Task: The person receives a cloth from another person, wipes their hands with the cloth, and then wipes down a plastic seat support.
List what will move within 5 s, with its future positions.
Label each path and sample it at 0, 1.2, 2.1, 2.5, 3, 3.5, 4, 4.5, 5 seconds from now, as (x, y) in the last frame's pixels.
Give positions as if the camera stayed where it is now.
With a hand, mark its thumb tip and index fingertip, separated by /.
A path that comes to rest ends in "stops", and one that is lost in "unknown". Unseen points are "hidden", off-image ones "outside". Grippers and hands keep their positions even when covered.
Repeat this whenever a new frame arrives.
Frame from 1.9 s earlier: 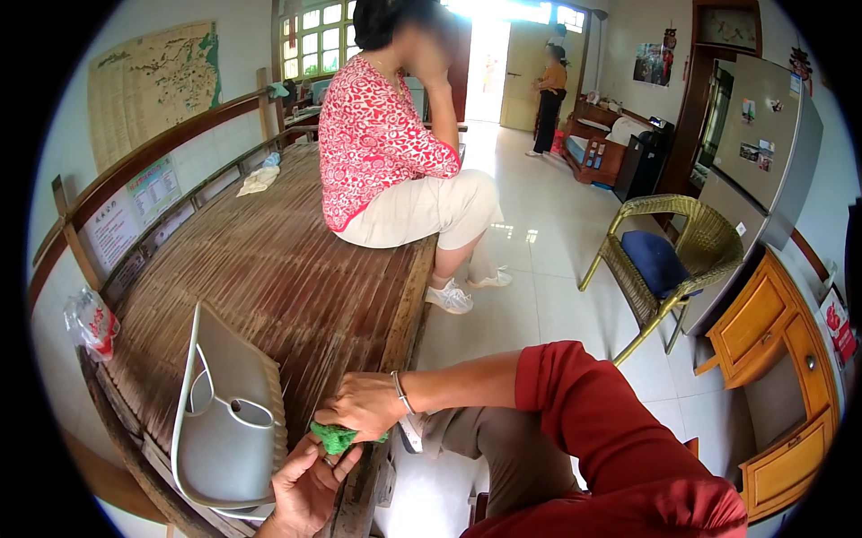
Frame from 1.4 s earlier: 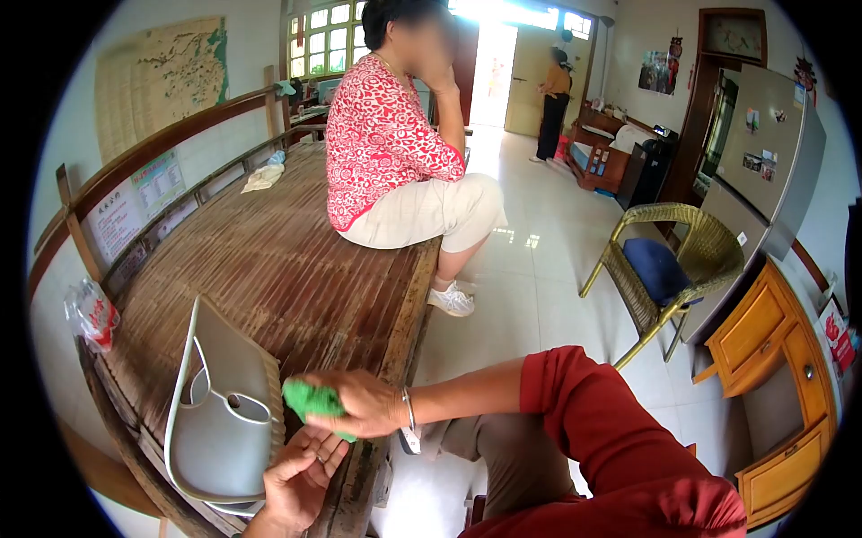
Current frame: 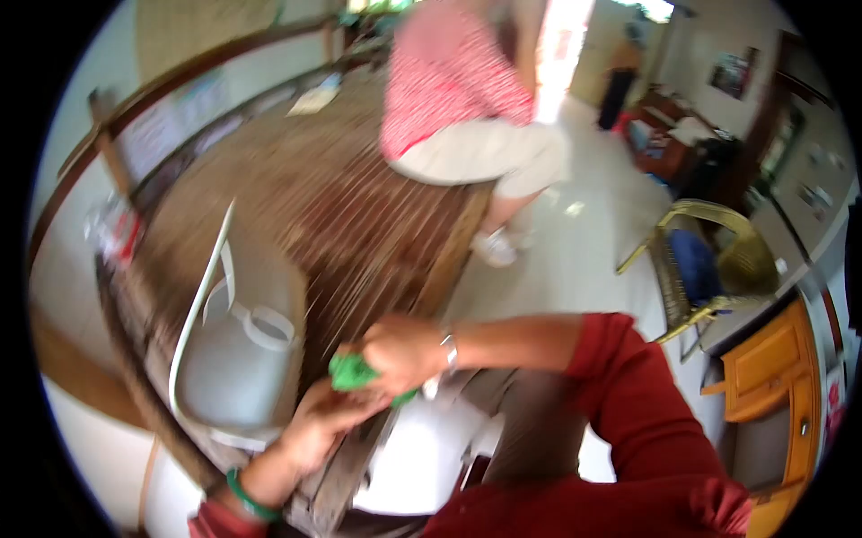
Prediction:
green cloth: (354, 373) (366, 363) (356, 378) (358, 376) (360, 376) (359, 376) (362, 373) (363, 367) (379, 363)
left hand: (370, 407)/(380, 376) (257, 345)/(317, 366) (314, 389)/(357, 355) (323, 381)/(364, 357) (324, 379)/(363, 358) (327, 379)/(362, 358) (330, 376)/(363, 359) (366, 399)/(374, 364) (255, 416)/(243, 387)
right hand: (361, 395)/(362, 369) (346, 335)/(360, 349) (355, 397)/(320, 348) (362, 394)/(331, 353) (363, 394)/(329, 353) (361, 393)/(331, 355) (356, 390)/(325, 357) (354, 380)/(320, 354) (351, 346)/(339, 344)

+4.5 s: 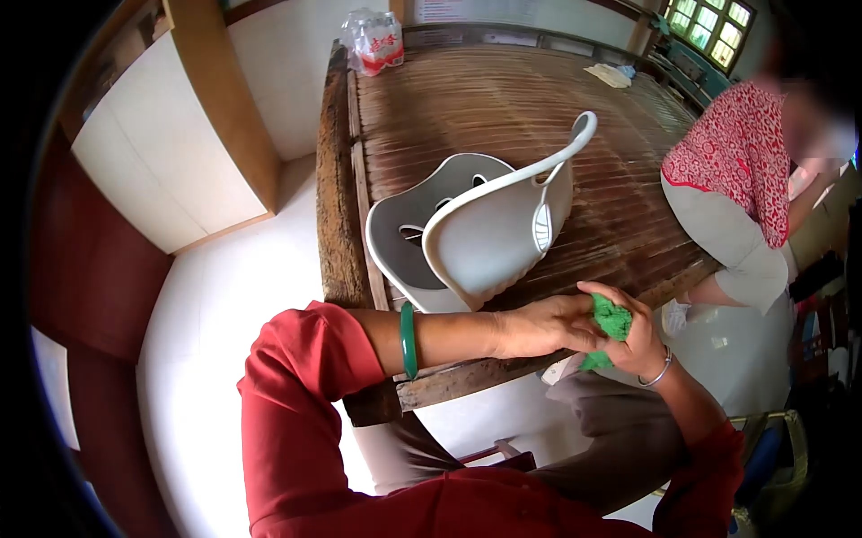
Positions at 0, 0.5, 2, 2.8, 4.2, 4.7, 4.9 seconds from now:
green cloth: (609, 323) (621, 330) (634, 307) (623, 318) (628, 322) (623, 322) (620, 322)
grey and white plastic seat support: (474, 229) (474, 229) (543, 227) (551, 224) (566, 232) (565, 252) (570, 262)
left hand: (601, 348)/(611, 326) (555, 291)/(595, 264) (559, 331)/(591, 257) (445, 152)/(402, 96) (480, 173)/(476, 175) (479, 186)/(471, 206) (491, 188)/(493, 203)
right hand: (588, 325)/(587, 285) (618, 301)/(601, 290) (629, 293)/(633, 261) (620, 301)/(610, 281) (625, 304)/(615, 301) (619, 305)/(606, 293) (616, 308)/(605, 288)

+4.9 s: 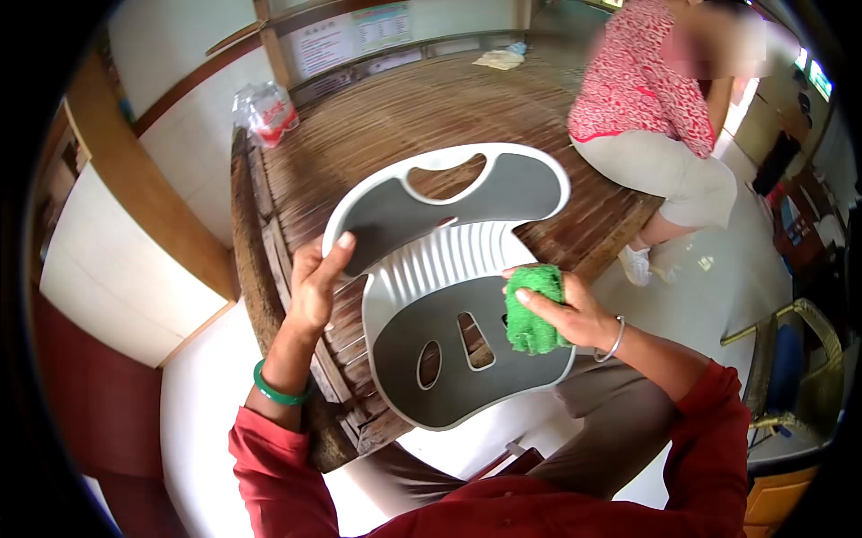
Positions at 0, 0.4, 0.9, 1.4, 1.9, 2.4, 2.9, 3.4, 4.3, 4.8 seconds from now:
green cloth: (535, 309) (505, 273) (324, 261) (322, 267) (433, 164) (541, 174) (537, 189) (529, 194) (543, 221) (515, 263)
grey and white plastic seat support: (451, 273) (437, 277) (458, 258) (470, 258) (457, 266) (471, 262) (462, 264) (458, 270) (477, 287) (465, 287)
left hand: (347, 237)/(361, 247) (377, 250)/(377, 225) (359, 269)/(341, 234) (350, 271)/(342, 245) (378, 264)/(381, 259) (385, 261)/(386, 252) (378, 253)/(383, 239) (378, 253)/(380, 235) (387, 261)/(390, 235) (382, 271)/(384, 249)
right hand: (522, 297)/(509, 281) (496, 256)/(482, 222) (320, 282)/(322, 240) (325, 281)/(327, 242) (411, 180)/(432, 149) (532, 157)/(542, 158) (546, 162)/(539, 176) (546, 167)/(537, 183) (562, 200)/(547, 220) (522, 236)/(516, 243)

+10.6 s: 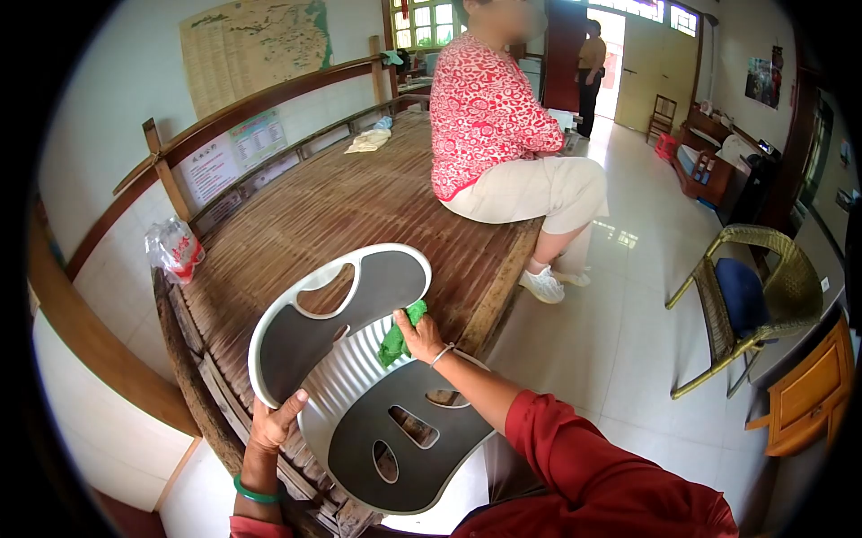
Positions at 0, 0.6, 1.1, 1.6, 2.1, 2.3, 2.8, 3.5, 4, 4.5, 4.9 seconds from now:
left hand: (303, 393)/(292, 361) (315, 402)/(307, 373) (308, 401)/(308, 397) (312, 403)/(305, 383) (311, 404)/(305, 390) (308, 404)/(304, 394) (318, 400)/(307, 385) (316, 401)/(307, 381) (309, 405)/(304, 396) (314, 407)/(312, 391) (318, 398)/(308, 377)

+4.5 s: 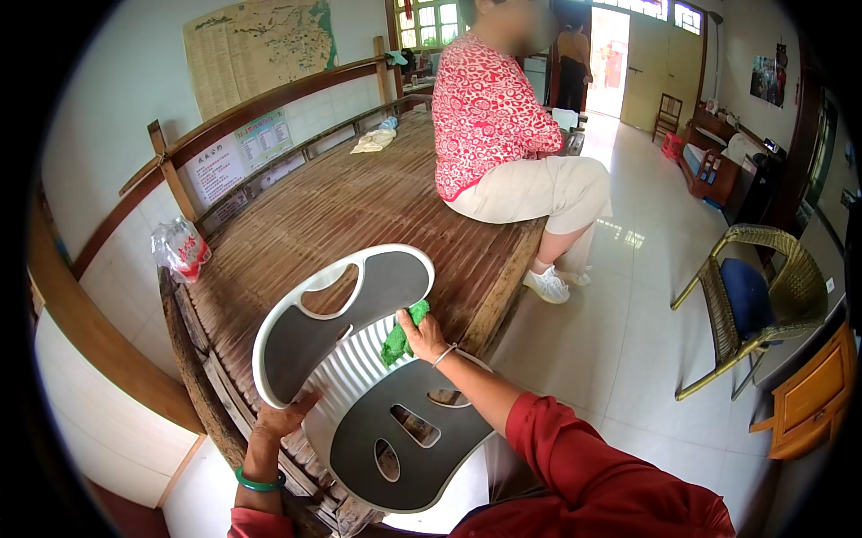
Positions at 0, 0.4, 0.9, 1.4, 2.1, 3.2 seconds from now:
left hand: (317, 405)/(315, 389) (320, 396)/(311, 375) (320, 395)/(311, 370) (322, 394)/(313, 369) (318, 396)/(310, 378) (318, 398)/(311, 378)

